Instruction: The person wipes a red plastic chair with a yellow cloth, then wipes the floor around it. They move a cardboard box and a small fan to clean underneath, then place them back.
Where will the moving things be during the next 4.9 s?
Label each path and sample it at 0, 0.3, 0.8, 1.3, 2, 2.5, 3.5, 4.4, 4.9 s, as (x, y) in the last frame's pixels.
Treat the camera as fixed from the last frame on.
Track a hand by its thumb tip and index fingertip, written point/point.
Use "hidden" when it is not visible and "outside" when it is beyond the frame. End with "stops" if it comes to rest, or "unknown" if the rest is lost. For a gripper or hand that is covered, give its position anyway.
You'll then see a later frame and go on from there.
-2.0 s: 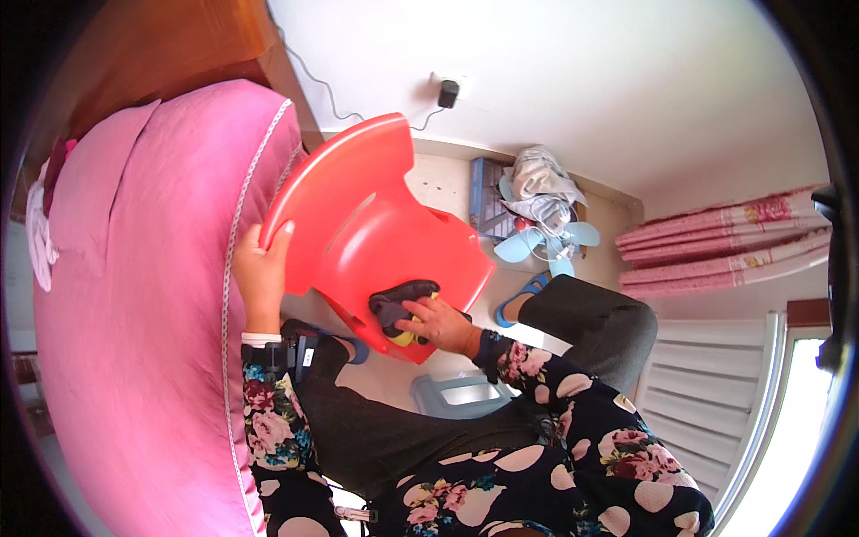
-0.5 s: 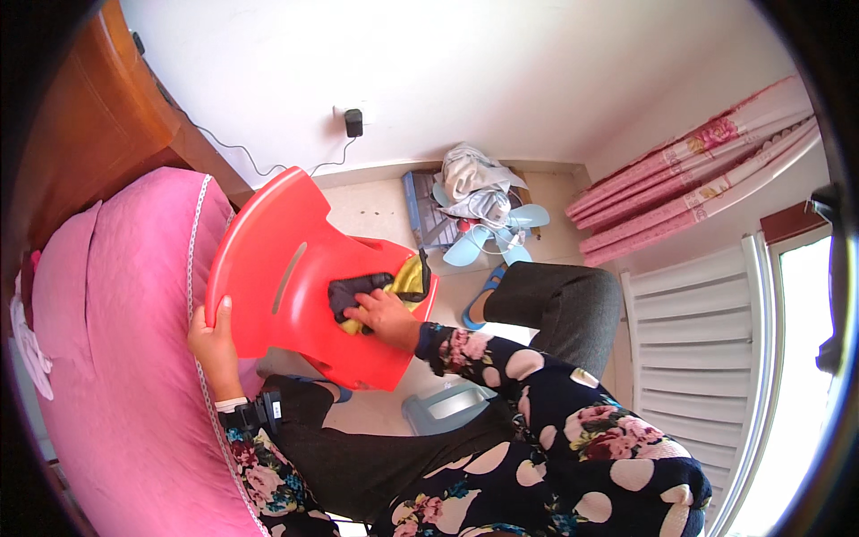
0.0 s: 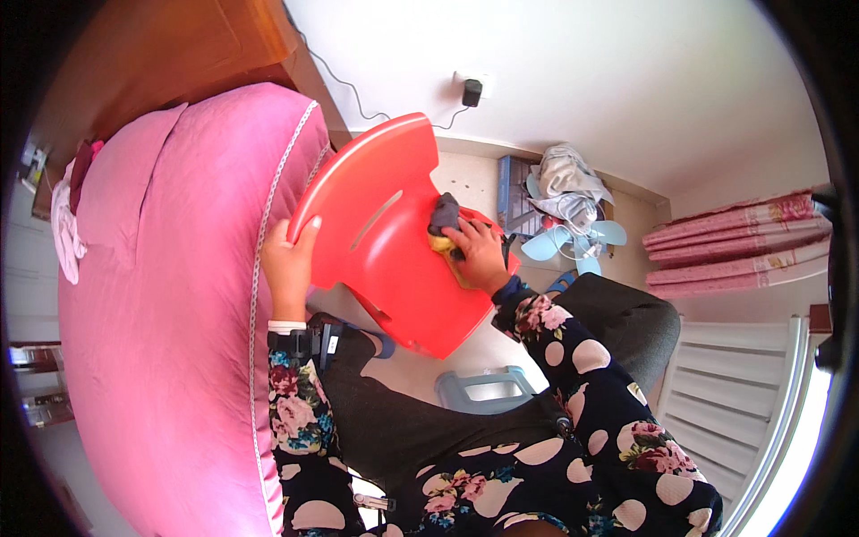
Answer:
red plastic chair: (396, 242) (402, 231) (404, 248) (394, 250) (394, 248) (405, 275) (396, 289) (392, 247) (405, 239)
yellow and gray cloth: (448, 231) (422, 335) (535, 265) (481, 237) (451, 220) (415, 209) (431, 212) (440, 202) (455, 197)
left hand: (312, 222)/(304, 234) (317, 219)/(307, 231) (295, 220)/(288, 224) (273, 233)/(266, 245) (275, 254)/(266, 269) (261, 277)/(232, 279) (248, 279)/(219, 279) (284, 250)/(270, 264) (295, 240)/(284, 250)
right hand: (454, 256)/(447, 230) (444, 351)/(421, 345) (550, 242)/(560, 231) (482, 239)/(481, 226) (457, 224)/(455, 214) (415, 213)/(409, 203) (426, 207)/(431, 206) (441, 206)/(437, 188) (451, 198)/(456, 192)

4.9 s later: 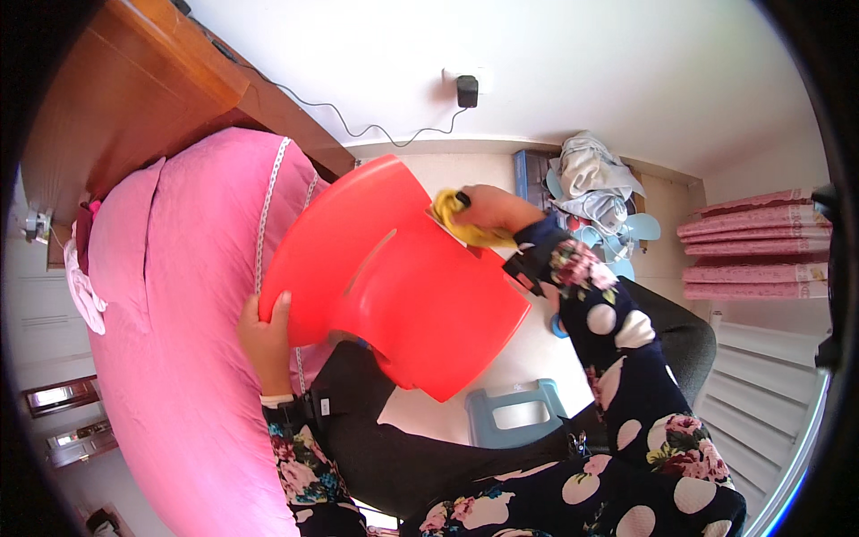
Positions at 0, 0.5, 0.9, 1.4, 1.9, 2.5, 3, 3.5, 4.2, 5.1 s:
red plastic chair: (400, 279) (388, 286) (377, 303) (380, 299) (375, 305) (382, 304) (378, 305) (375, 303) (379, 308) (387, 303)
yellow and gray cloth: (458, 217) (470, 244) (458, 304) (429, 316) (415, 373) (390, 372) (397, 379) (418, 377) (463, 380) (450, 350)
left hand: (283, 297)/(276, 306) (292, 284)/(283, 296) (308, 262)/(296, 272) (316, 256)/(301, 263) (309, 259)/(296, 265) (308, 262)/(296, 263) (313, 263)/(299, 263) (314, 262)/(300, 265) (315, 264)/(301, 270) (307, 268)/(293, 278)
right hand: (452, 220)/(459, 210) (456, 248)/(459, 234) (451, 309)/(443, 282) (376, 347)/(371, 337) (377, 366)/(375, 350) (400, 377)/(393, 359) (360, 362)/(358, 353) (380, 355)/(385, 348) (448, 381)/(445, 356) (466, 356)/(450, 339)

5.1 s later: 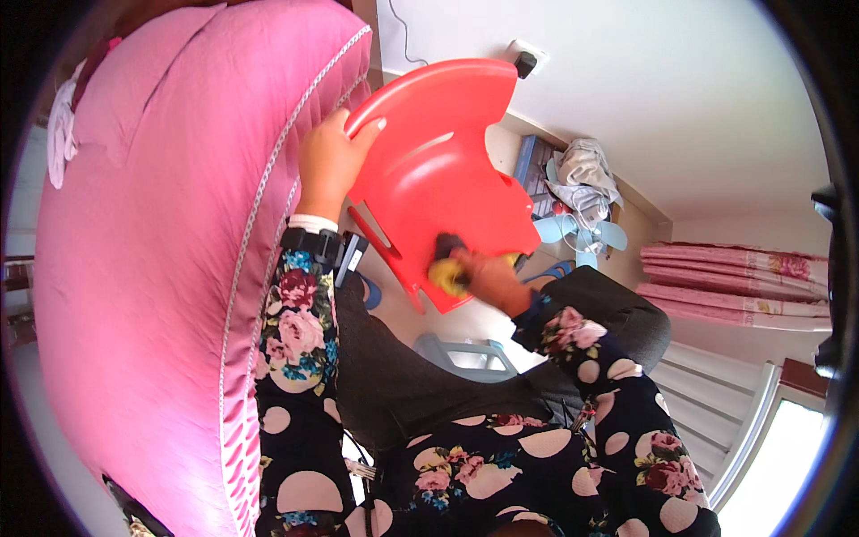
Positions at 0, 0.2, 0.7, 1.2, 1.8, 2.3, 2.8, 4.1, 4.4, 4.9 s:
red plastic chair: (440, 181) (438, 183) (431, 181) (502, 139) (762, 280) (694, 326) (679, 346) (694, 249) stops
yellow and gray cloth: (451, 268) (491, 253) (521, 251) (604, 258) (753, 381) (669, 409) (666, 417) (518, 150) (446, 219) (506, 151)
left hand: (383, 121)/(353, 132) (382, 125)/(353, 135) (363, 125)/(347, 130) (409, 33)/(381, 65) (829, 210)/(806, 184) (750, 277)/(735, 264) (715, 317)/(724, 280) (287, 44)/(295, 51) (294, 36)/(301, 44) (300, 38)/(307, 52)
right hand: (464, 278)/(454, 257) (502, 267)/(498, 246) (530, 233)/(518, 231) (622, 241)/(609, 232) (770, 381)/(769, 368) (687, 408)/(681, 398) (683, 412)/(679, 410) (520, 158)/(528, 145) (461, 230)/(451, 226) (517, 144)/(529, 134)

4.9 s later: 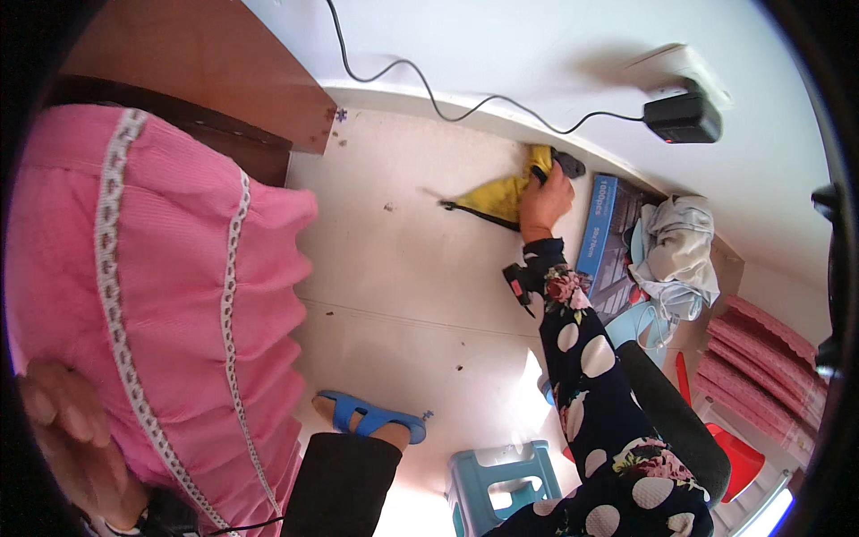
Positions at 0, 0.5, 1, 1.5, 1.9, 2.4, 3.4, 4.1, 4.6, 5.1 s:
yellow and gray cloth: (513, 191) (420, 198) (359, 152) (369, 306) (345, 131) (493, 198) (423, 151) (561, 189) (593, 190) (499, 189)
right hand: (532, 178)/(550, 161) (434, 183)/(418, 161) (354, 147)/(346, 126) (379, 282)/(348, 286) (347, 148)/(341, 127) (504, 182)/(520, 163) (455, 145)/(444, 126) (583, 210)/(591, 185) (629, 185)/(646, 183) (527, 185)/(537, 156)

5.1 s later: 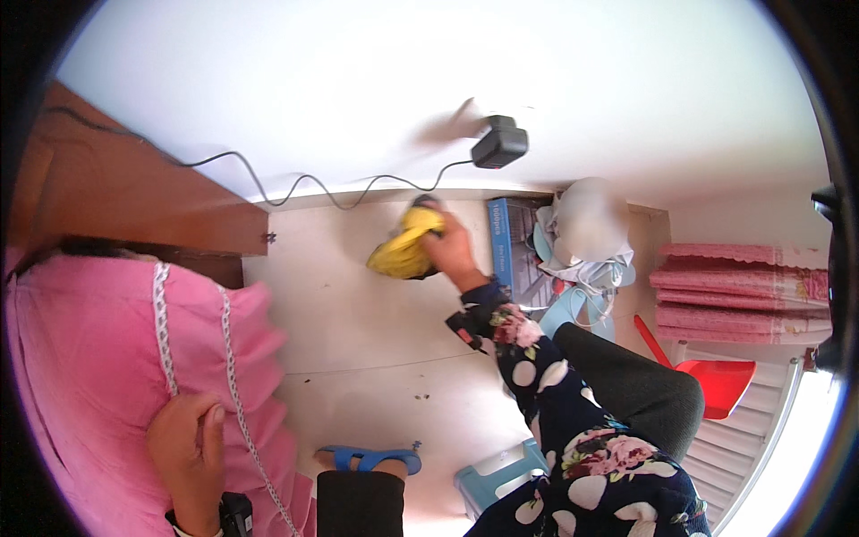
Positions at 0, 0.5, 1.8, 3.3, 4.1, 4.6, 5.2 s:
yellow and gray cloth: (408, 243) (367, 249) (445, 273) (309, 278) (331, 356) (321, 341) (329, 272)
left hand: (215, 411)/(212, 407) (223, 410)/(215, 404) (219, 417)/(215, 410) (232, 435)/(220, 423) (303, 452)/(304, 415) (287, 440)/(285, 399) (284, 440)/(283, 400)
right hand: (429, 231)/(431, 206) (378, 252)/(367, 227) (440, 232)/(465, 210) (291, 274)/(275, 271) (307, 383)/(293, 385) (315, 355)/(297, 351) (326, 268)/(308, 248)

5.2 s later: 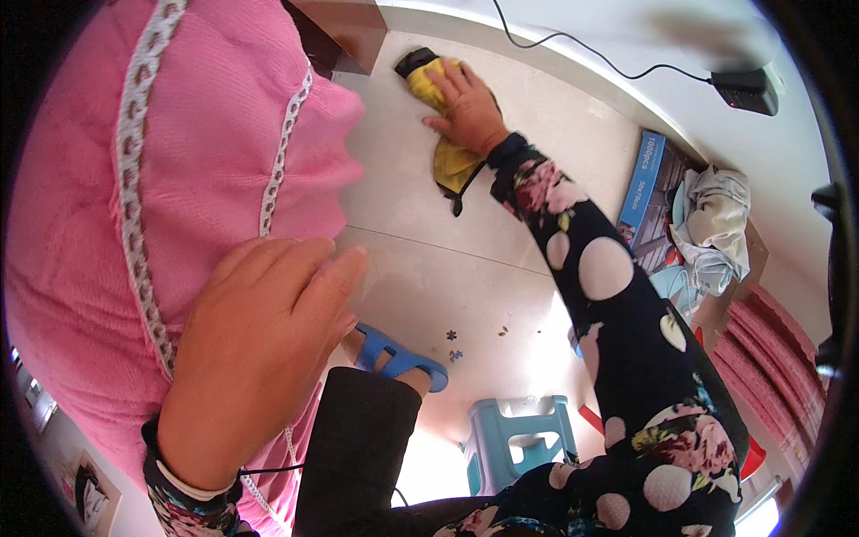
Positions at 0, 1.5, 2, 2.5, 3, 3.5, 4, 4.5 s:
yellow and gray cloth: (443, 118) hidden (388, 339) (410, 193) (476, 370) (477, 318) (602, 128) (654, 192)
blue cardboard box: (652, 199) (652, 199) (652, 199) (652, 199) (652, 199) (652, 199) (661, 182) (681, 227)
left hand: (325, 330)/(351, 264) (329, 311)/(352, 251) (323, 308)/(345, 250) (318, 301)/(335, 238) (308, 294)/(325, 227) (302, 292)/(314, 232) (292, 295)/(306, 230) (278, 294)/(295, 225)
right hand: (440, 113)/(428, 80) (352, 172)/(337, 150) (384, 353)/(375, 349) (419, 206)/(400, 189) (486, 368)/(470, 366) (488, 319)/(481, 314) (620, 148)/(615, 123) (669, 187)/(675, 172)

